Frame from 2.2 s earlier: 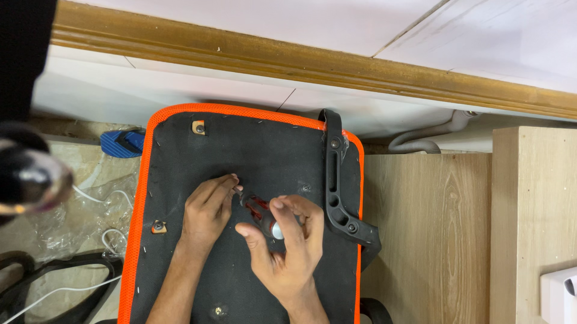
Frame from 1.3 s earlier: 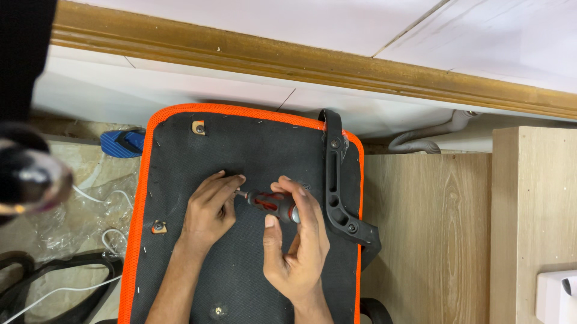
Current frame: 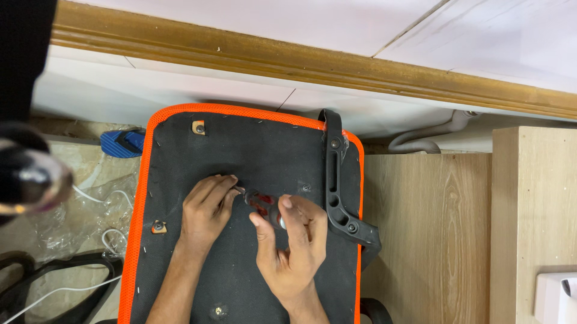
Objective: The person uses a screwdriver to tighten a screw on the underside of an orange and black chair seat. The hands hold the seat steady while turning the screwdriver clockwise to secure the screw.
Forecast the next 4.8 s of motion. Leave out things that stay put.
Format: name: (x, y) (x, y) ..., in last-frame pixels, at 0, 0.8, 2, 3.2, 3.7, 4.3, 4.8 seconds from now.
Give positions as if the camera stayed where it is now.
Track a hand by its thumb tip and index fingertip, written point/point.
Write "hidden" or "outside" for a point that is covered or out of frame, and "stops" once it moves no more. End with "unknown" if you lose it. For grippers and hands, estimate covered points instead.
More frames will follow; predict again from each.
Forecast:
red and black screwdriver: (263, 206) (267, 208) (274, 198) (269, 205) (270, 204) (272, 201) (267, 205)
right hand: (255, 217)/(287, 195) (261, 222)/(294, 193) (278, 212)/(306, 186) (263, 220)/(290, 191) (268, 216)/(300, 187) (273, 214)/(301, 191) (260, 217)/(290, 194)

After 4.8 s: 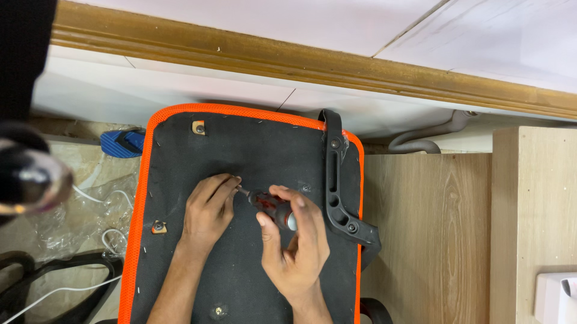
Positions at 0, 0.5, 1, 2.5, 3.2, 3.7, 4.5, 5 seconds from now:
right hand: (260, 216)/(291, 193) (255, 220)/(283, 199) (249, 224)/(284, 192) (264, 219)/(296, 193) (269, 222)/(298, 190) (261, 216)/(303, 192) (262, 218)/(299, 195) (246, 225)/(291, 189)

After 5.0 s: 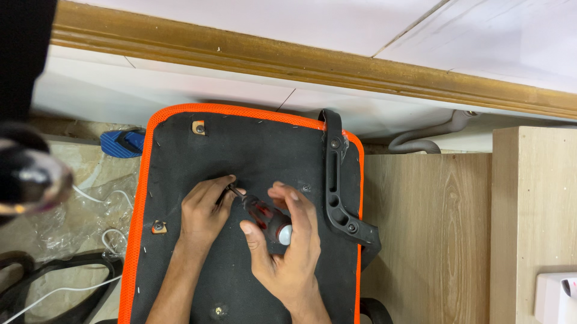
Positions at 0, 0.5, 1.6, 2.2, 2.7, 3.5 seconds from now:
red and black screwdriver: (261, 214) (269, 205) (263, 205) (267, 207) stops
right hand: (246, 225)/(291, 189) (262, 215)/(296, 188) (255, 220)/(292, 192) (262, 218)/(297, 193) (260, 214)/(304, 187) (270, 219)/(294, 195)

